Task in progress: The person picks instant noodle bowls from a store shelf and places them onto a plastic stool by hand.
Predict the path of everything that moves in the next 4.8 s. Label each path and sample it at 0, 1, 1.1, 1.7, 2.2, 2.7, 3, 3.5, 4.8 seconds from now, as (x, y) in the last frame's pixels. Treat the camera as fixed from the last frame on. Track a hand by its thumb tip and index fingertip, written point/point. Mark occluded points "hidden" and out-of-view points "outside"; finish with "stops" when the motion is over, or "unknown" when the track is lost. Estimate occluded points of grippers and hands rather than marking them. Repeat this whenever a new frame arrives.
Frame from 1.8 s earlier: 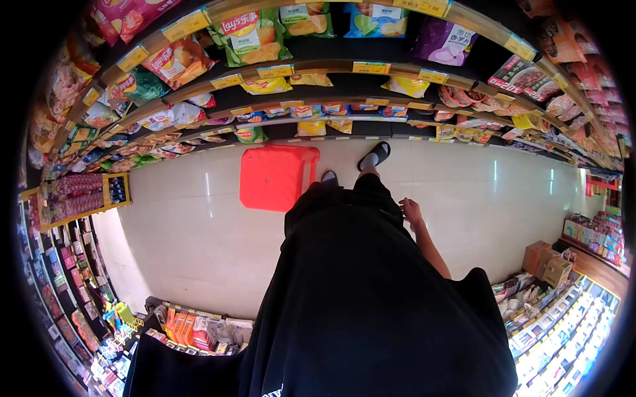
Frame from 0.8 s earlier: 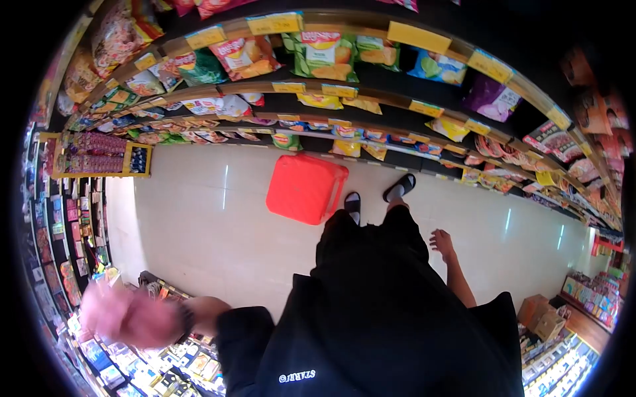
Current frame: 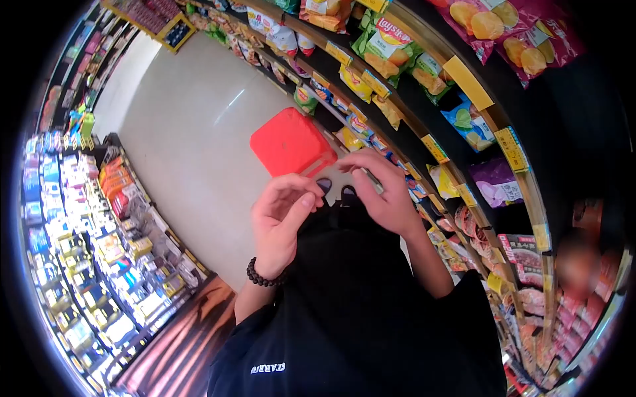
left hand: (310, 198)/(307, 180) (344, 255)/(341, 245) (335, 264)/(339, 257) (300, 274)/(308, 269) (283, 271)/(307, 265) (258, 275)/(290, 261) (255, 271)/(291, 255) (264, 257)/(306, 241) (320, 259)/(331, 239)
right hand: (356, 174)/(346, 165) (372, 221)/(371, 218) (379, 198)/(375, 205) (381, 191)/(379, 188) (308, 285)/(304, 271) (297, 275)/(295, 265) (300, 264)/(296, 258) (310, 253)/(309, 248) (332, 263)/(327, 250)

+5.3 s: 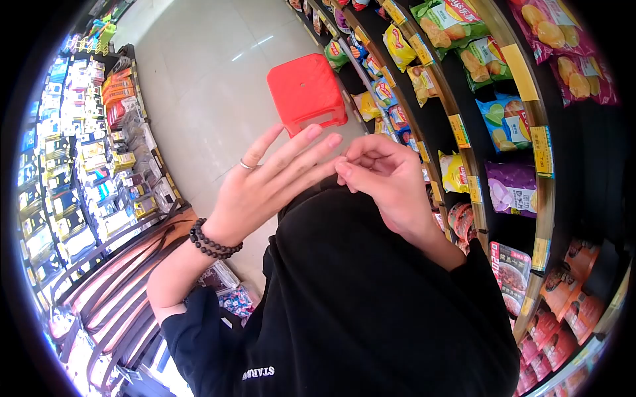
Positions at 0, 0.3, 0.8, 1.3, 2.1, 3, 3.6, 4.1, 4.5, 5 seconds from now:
left hand: (295, 173)/(338, 149) (289, 172)/(334, 149) (308, 169)/(335, 139) (304, 163)/(321, 137) (331, 144)/(344, 115) (322, 153)/(329, 145) (317, 121)/(320, 112) (364, 162)/(360, 151) (374, 154)/(380, 147) (396, 221)/(434, 200)
right hand: (345, 168)/(347, 155) (339, 167)/(337, 158) (335, 163)/(338, 148) (317, 157)/(319, 144) (359, 134)/(345, 125) (346, 161)/(341, 149) (354, 196)/(342, 128) (446, 159)/(396, 131) (496, 174)/(491, 180) (450, 200)/(462, 171)

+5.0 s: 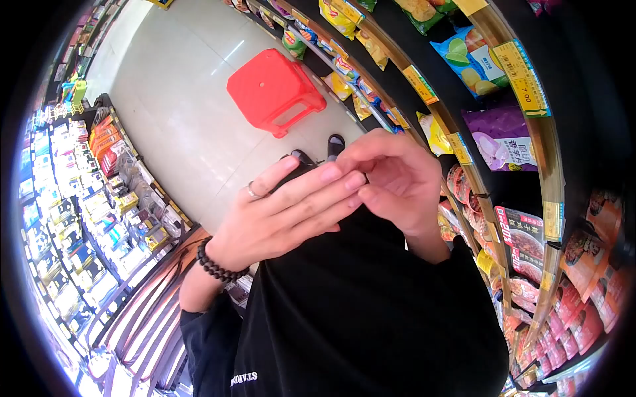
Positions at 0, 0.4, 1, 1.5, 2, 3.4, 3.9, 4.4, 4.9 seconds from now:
left hand: (324, 222)/(352, 191) (288, 206)/(333, 190) (268, 188)/(331, 176) (282, 170)/(361, 208) (325, 192)/(393, 226) (333, 181)/(339, 169) (316, 163)/(316, 152) (314, 174)/(318, 157) (340, 196)/(333, 179)
right hand: (359, 191)/(356, 146) (344, 195)/(347, 167) (341, 178)/(342, 160) (364, 179)/(366, 164) (368, 194)/(377, 173) (351, 185)/(350, 173) (360, 187)/(331, 156) (355, 194)/(333, 170) (348, 210)/(342, 184)

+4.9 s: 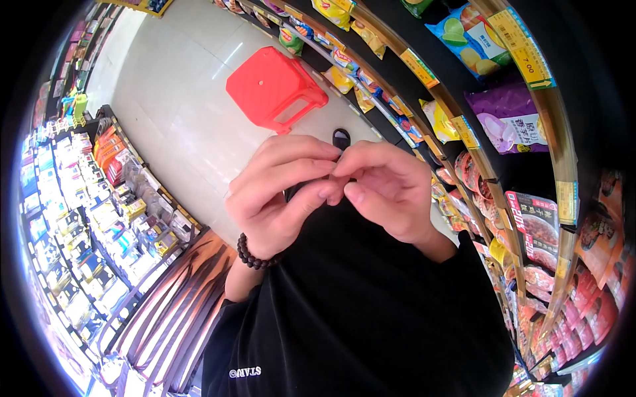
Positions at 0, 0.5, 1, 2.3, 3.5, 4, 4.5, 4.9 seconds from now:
left hand: (336, 182)/(326, 163) (335, 178)/(332, 160) (331, 175)/(327, 157) (361, 183)/(354, 152) (311, 153)/(317, 144) (313, 157)/(310, 134) (330, 201)/(362, 158) (323, 203)/(358, 165)
right hand: (345, 195)/(335, 166) (343, 189)/(346, 168) (343, 185)/(342, 171) (363, 197)/(368, 178) (338, 179)/(328, 155) (369, 154)/(340, 146) (380, 158)/(351, 126) (368, 176)/(370, 149)

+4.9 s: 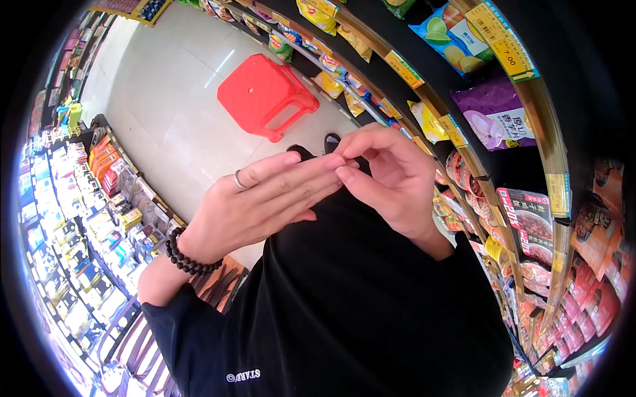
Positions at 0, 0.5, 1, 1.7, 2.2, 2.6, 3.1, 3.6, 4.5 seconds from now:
left hand: (306, 206)/(337, 167) (310, 200)/(345, 197) (313, 211)/(334, 200) (308, 226)/(336, 210) (328, 226)/(356, 206) (334, 231)/(353, 230) (342, 225)/(334, 212) (289, 186)/(297, 181) (131, 163)/(146, 168)
right hand: (346, 177)/(346, 150) (351, 213)/(340, 190) (342, 210)/(330, 197) (342, 215)/(340, 204) (371, 184)/(365, 193) (381, 176)/(375, 201) (347, 221)/(354, 200) (327, 179)/(329, 186) (216, 60)/(218, 88)

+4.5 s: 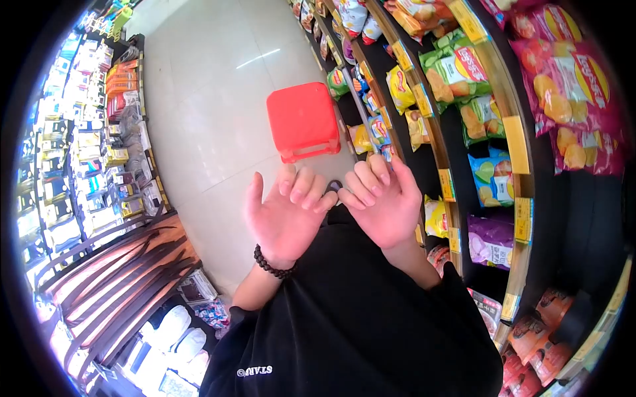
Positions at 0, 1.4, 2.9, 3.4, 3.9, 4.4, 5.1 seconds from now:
left hand: (255, 170)/(281, 193) (245, 212)/(267, 200) (313, 47)/(332, 30) (334, 3)/outside (295, 19)/(301, 14) (240, 50)/(237, 47) (179, 110)/(178, 109)
right hand: (395, 154)/(391, 183) (281, 194)/(280, 190) (343, 21)/(340, 16) outside (312, 24)/(302, 11) (250, 39)/(244, 34) (185, 100)/(183, 100)

